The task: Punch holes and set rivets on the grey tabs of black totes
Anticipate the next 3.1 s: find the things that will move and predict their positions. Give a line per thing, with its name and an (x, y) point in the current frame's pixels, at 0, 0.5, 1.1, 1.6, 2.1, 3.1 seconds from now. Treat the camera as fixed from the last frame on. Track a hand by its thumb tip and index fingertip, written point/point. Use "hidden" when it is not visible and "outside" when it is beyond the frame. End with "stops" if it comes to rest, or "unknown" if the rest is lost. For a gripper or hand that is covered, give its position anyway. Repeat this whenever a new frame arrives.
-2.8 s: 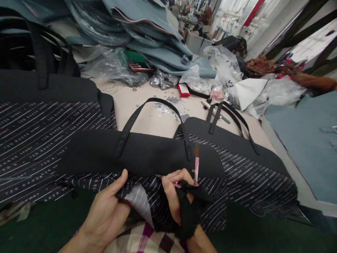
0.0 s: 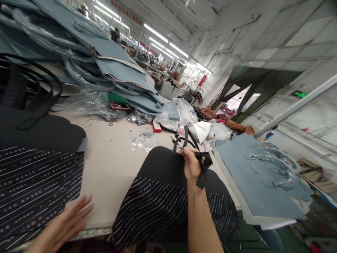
black tote panel with striped lining: (171, 184) (205, 191) stops
black tote panel with striped lining: (29, 153) (83, 217) (90, 220) (101, 210) (93, 213) (89, 214)
pink-handled brush: hidden (168, 172) (155, 183) (154, 189) (156, 193) (148, 196)
small pink-handled blade: hidden (143, 193) (129, 211) (132, 218) (128, 221) (122, 224)
black cloth scrap: (203, 167) (166, 214) (152, 231) (150, 236) (148, 239) (138, 246)
right hand: (184, 147)/(187, 152) (137, 187)/(140, 194) (124, 209)/(128, 217) (124, 215)/(128, 224) (122, 216)/(125, 227) (116, 217)/(118, 230)

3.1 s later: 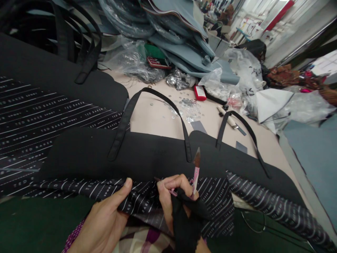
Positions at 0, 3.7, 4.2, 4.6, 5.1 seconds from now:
black tote panel with striped lining: (50, 95) (149, 179) (142, 169) (147, 167) (146, 168)
pink-handled brush: (196, 172) hidden (215, 166) (206, 168) (202, 169)
small pink-handled blade: (170, 190) hidden (184, 180) (180, 186) (177, 186)
black cloth scrap: (187, 218) hidden (210, 216) (201, 217) (197, 214)
left hand: (138, 185)/(138, 172) (108, 193)/(104, 176) (110, 182)/(114, 165) (140, 175)/(138, 165) (139, 178)/(139, 167)

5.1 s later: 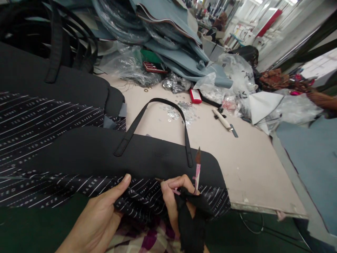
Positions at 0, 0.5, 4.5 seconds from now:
black tote panel with striped lining: (141, 172) (140, 173) (18, 134)
pink-handled brush: (197, 171) (212, 174) hidden
black cloth scrap: (192, 218) (204, 220) hidden
left hand: (134, 183)/(135, 171) (134, 179)/(136, 171) (113, 142)/(109, 126)
right hand: (165, 181)/(171, 193) (173, 185)/(177, 196) unknown

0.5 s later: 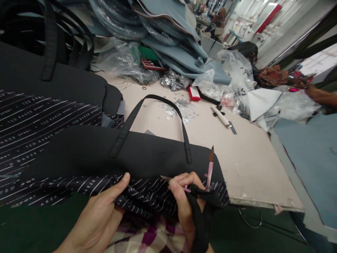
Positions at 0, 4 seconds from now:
black tote panel with striped lining: (140, 170) (14, 133)
left hand: (134, 176)/(135, 169) (112, 140)/(107, 125)

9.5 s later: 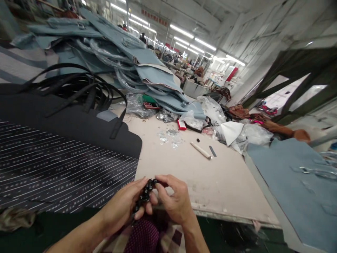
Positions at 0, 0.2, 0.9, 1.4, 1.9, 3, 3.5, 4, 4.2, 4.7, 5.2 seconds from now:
bunch of black rivets: (145, 194) (142, 190) (146, 184) (147, 191) (155, 186) (148, 164) (147, 168) (146, 176) (141, 186) (139, 206) (138, 196)
left hand: (152, 179)/(155, 192) (147, 175)/(151, 177) (152, 175)/(154, 180) (155, 177)/(158, 187) (158, 183)/(155, 185) (149, 155)/(154, 150) (151, 159)/(152, 149) (151, 181)/(153, 162) (146, 187)/(149, 163) (138, 203)/(145, 171) (135, 209)/(146, 172)
right hand: (157, 185)/(153, 179) (158, 183)/(156, 183) (147, 189)/(149, 192) (154, 194)/(159, 195) (150, 188)/(151, 181) (199, 135)/(200, 135) (167, 157)/(165, 156) (162, 178)/(158, 174) (154, 188)/(149, 180) (145, 202)/(135, 199) (143, 198)/(135, 199)

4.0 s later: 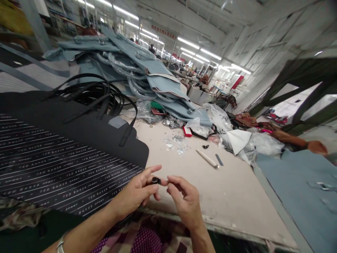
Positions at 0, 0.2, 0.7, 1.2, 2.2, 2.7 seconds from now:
black tote panel with grey tab: (71, 144) (71, 144) (71, 144) (71, 144) (72, 155) (127, 197)
bunch of black rivets: (154, 181) (150, 192) (147, 212) (145, 202) hidden hidden
left hand: (160, 187)/(161, 167) (154, 193)/(157, 169) (146, 209)/(153, 177) (143, 215)/(154, 178) (85, 156)/(91, 142) (134, 177)/(139, 160)
right hand: (170, 185)/(166, 180) (163, 194)/(158, 186) (153, 209)/(144, 205) (151, 205)/(143, 205) (152, 146)/(155, 150) (189, 174)/(186, 172)

